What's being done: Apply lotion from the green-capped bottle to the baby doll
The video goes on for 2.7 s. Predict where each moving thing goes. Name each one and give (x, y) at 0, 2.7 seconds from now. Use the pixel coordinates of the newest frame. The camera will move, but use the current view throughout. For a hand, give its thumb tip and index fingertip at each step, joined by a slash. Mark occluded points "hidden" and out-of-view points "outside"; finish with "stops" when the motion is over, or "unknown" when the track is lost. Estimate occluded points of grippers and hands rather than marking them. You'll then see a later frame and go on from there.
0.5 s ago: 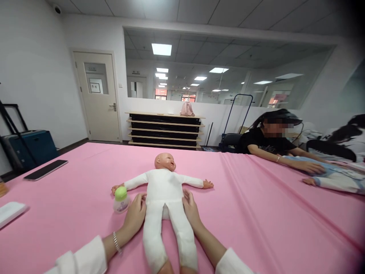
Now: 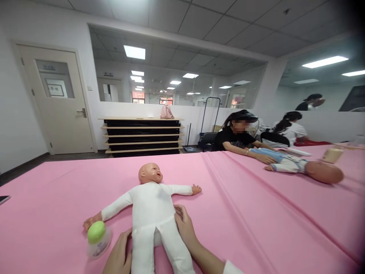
baby doll in white bodysuit: (153, 214) (272, 198)
left hand: (135, 243)/(136, 228) (140, 273)/(149, 255)
right hand: (174, 212)/(172, 207) (243, 216)/(236, 209)

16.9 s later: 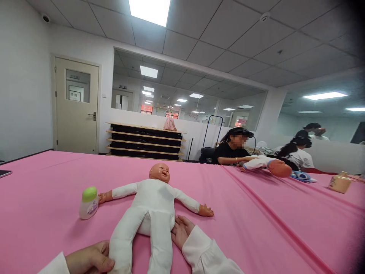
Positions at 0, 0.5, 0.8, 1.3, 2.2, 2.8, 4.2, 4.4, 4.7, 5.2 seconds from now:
left hand: (114, 269)/(130, 258) (113, 269)/(129, 254) (114, 267)/(128, 255) (115, 268)/(129, 255) (114, 270)/(129, 255) (114, 269)/(127, 253) (120, 238)/(130, 223) (119, 238)/(127, 223) (120, 236)/(123, 220) (118, 234)/(123, 225)

